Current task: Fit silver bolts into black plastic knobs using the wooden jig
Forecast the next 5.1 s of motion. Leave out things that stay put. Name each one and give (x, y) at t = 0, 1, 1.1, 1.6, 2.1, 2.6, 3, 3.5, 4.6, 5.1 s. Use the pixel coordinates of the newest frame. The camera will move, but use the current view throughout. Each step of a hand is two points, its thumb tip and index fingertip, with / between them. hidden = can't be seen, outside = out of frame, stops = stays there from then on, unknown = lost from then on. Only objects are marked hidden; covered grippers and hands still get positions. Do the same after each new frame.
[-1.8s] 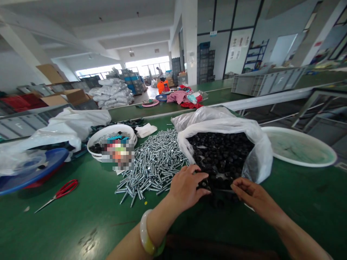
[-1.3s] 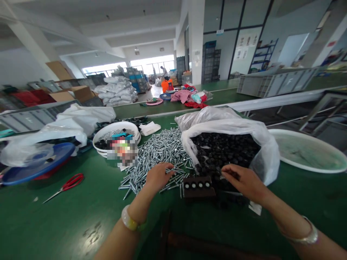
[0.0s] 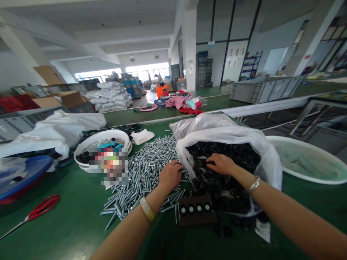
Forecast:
handful of black plastic caps: hidden hidden hidden (226, 153) (221, 178) (209, 167) (229, 180) (219, 202) (208, 205) (212, 204)
left hand: (181, 170)/(184, 169) (189, 160)/(193, 161) (191, 161)/(194, 161) (195, 164)/(195, 163) (198, 167)/(198, 164) (198, 167)/(199, 163) (191, 163)/(192, 167) (177, 210)/(178, 201) (180, 203)/(183, 207) (175, 200)/(175, 197)
right hand: (209, 164)/(207, 164) (204, 161)/(200, 161) (204, 162)/(200, 161) (222, 149)/(218, 155) (223, 181)/(219, 182) (211, 168)/(205, 167) (223, 170)/(219, 167) (219, 196)/(214, 197) (212, 212)/(202, 205) (216, 209)/(207, 196)

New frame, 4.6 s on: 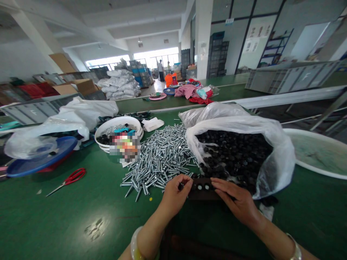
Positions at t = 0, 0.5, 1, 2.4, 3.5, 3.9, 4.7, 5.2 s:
handful of black plastic caps: (216, 185) (220, 183) (226, 179) (208, 174) (206, 185) hidden hidden hidden
left hand: (190, 180)/(193, 184) (186, 178)/(185, 176) (176, 196)/(176, 189) (198, 193)/(198, 187) (198, 195)/(204, 189) (198, 202)/(203, 188) (161, 189)/(163, 184) (176, 203)/(180, 196)
right hand: (219, 191)/(211, 184) (223, 188)/(216, 177) (238, 184)/(233, 177) (209, 174)/(204, 171) (214, 196)/(206, 189) (214, 207)/(208, 184) unknown

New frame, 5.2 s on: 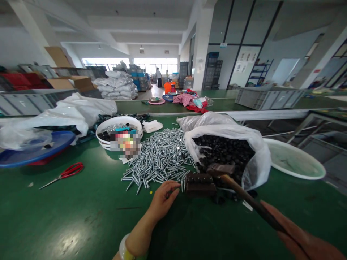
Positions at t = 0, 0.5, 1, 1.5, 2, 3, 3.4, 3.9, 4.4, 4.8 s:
wooden-handled hammer: hidden (239, 188) (219, 192) (197, 244) hidden hidden hidden (184, 237) stops
pair of black knobs with bolts: (193, 178) (193, 178) (193, 178) (193, 178) (194, 181) (197, 179) (198, 170) hidden hidden hidden
pair of black knobs with bolts: (205, 178) (205, 178) (205, 178) (205, 178) (206, 180) (204, 181) (210, 172) (146, 252) hidden hidden
left hand: (177, 191)/(181, 187) (176, 190)/(179, 187) (174, 189)/(178, 186) (163, 176)/(166, 175) (201, 186)/(199, 177) (198, 185)/(197, 178) (197, 170)/(197, 166) unknown

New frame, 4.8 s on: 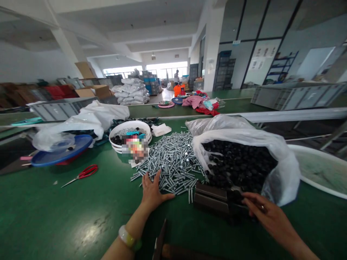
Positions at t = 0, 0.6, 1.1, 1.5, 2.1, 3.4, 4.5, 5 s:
black plastic knob: hidden hidden hidden hidden (217, 159) (184, 170) (197, 189) (202, 191)
silver bolt: hidden hidden hidden hidden hidden (190, 158) (198, 190) (203, 191)
left hand: (171, 194)/(158, 171) (165, 167)/(163, 156) (134, 147)/(126, 140) (186, 178)/(188, 170) (191, 173)/(192, 168) (189, 173)/(188, 168) (203, 197)/(203, 188) (203, 195)/(205, 188)
right hand: (245, 201)/(241, 196) (234, 200)/(231, 194) (233, 200)/(231, 195) (239, 171)/(236, 166) (217, 163)/(215, 161) (191, 162)/(186, 157) (226, 185)/(222, 183) (224, 213)/(221, 190)

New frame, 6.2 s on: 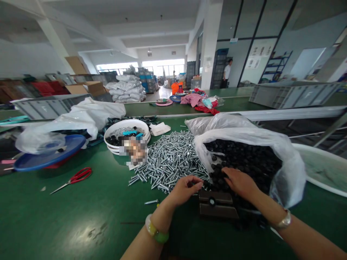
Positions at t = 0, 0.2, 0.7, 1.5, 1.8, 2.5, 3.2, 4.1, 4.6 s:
black plastic knob: (223, 172) (224, 168) (188, 175) (188, 175) (188, 175) (195, 184) (200, 200) (205, 201) (205, 201)
silver bolt: hidden hidden hidden (193, 159) (197, 172) (199, 182) (200, 200) (205, 201) (205, 201)
left hand: (203, 185)/(204, 184) (203, 183)/(205, 179) (193, 174)/(193, 172) (196, 177)/(192, 173) (195, 179)/(190, 173) (204, 189)/(199, 182) (204, 207)/(202, 197) (210, 188)/(210, 185) (207, 184)/(207, 182)
right hand: (229, 177)/(225, 174) (224, 172)/(220, 170) (197, 159)/(194, 159) (195, 161)/(194, 160) (200, 170)/(200, 171) (199, 188)/(204, 183) (242, 192)/(241, 198) (244, 196)/(236, 184) (240, 182)/(236, 178)

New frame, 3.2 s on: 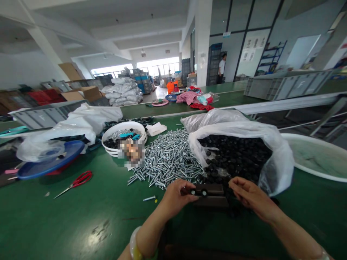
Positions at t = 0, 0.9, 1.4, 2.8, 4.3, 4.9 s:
black plastic knob: hidden hidden (229, 170) (182, 170) (223, 203) (224, 195)
silver bolt: hidden hidden hidden (188, 166) (225, 204) (218, 197)
left hand: (196, 198)/(194, 189) (201, 180)/(202, 178) (199, 176)/(200, 175) (190, 174)/(187, 168) (236, 217)/(230, 192) (225, 198)/(224, 192)
right hand: (229, 181)/(230, 187) (235, 185)/(228, 175) (230, 173)/(227, 169) (188, 166)/(186, 164) (243, 195)/(235, 187) (246, 200)/(237, 195)

